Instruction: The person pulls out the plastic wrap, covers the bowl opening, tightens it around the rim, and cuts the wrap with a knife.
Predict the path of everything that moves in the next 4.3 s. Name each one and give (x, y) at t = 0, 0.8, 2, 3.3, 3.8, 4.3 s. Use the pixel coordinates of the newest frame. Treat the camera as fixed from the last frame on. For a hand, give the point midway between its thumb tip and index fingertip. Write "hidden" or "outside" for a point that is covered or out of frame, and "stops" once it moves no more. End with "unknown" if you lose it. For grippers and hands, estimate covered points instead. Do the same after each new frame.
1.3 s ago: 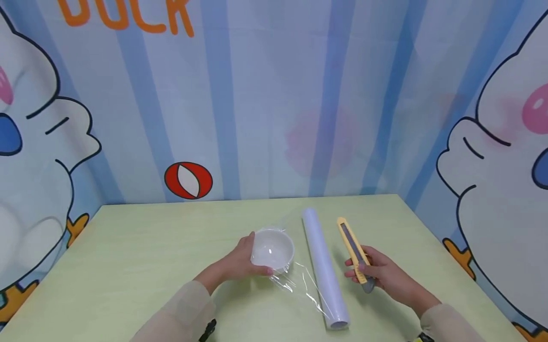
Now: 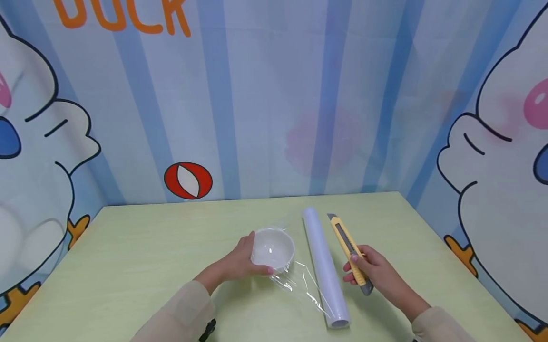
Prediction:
yellow utility knife: (352, 255) (353, 259) (355, 265) (348, 263) (338, 249) (312, 233)
left hand: (264, 244) (265, 244) (265, 243) (283, 220) stops
right hand: (343, 247) (343, 249) (345, 254) (339, 254) (329, 239) (309, 227)

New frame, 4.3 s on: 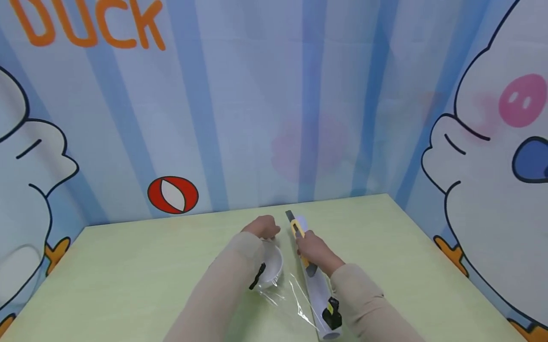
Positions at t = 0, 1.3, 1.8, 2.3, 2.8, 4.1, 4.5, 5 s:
yellow utility knife: (301, 241) (293, 245) (299, 254) (315, 265) (327, 279) (359, 322) (371, 340) (370, 340)
right hand: (298, 235) (293, 250) (295, 249) (308, 261) (316, 271) (344, 310) (356, 328) unknown

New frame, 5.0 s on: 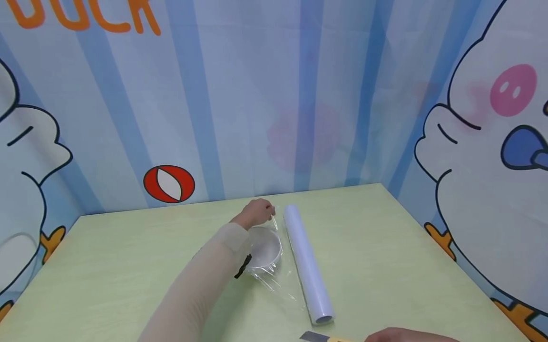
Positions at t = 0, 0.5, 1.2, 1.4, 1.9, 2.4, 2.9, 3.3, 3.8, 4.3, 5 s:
yellow utility knife: (363, 323) (359, 325) (321, 282) (317, 277) (313, 276) (315, 271) (327, 269) (335, 268) (339, 267) (342, 270) (347, 264)
left hand: (274, 207) (257, 211) (251, 242) stops

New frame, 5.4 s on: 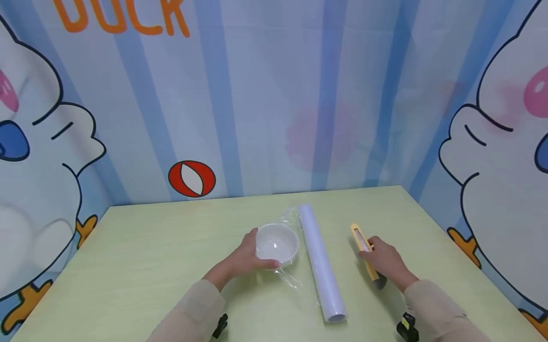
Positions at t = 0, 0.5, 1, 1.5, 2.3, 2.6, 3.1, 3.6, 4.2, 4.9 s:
roll of plastic wrap: (321, 262) (321, 262) (321, 262) (321, 262) (328, 261) (331, 260) (332, 259) (323, 238) stops
right hand: (356, 243) (353, 245) (347, 237) (313, 239) (324, 237) (327, 238) (334, 236) (298, 214) (288, 215) (290, 226)

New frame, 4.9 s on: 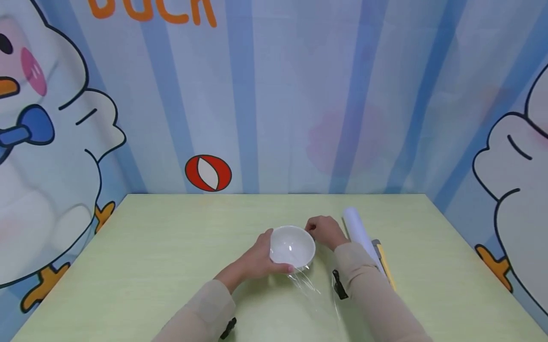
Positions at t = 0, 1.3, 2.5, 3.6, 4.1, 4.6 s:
right hand: (305, 228) (304, 247) (313, 278) (314, 261) (314, 255) (311, 249)

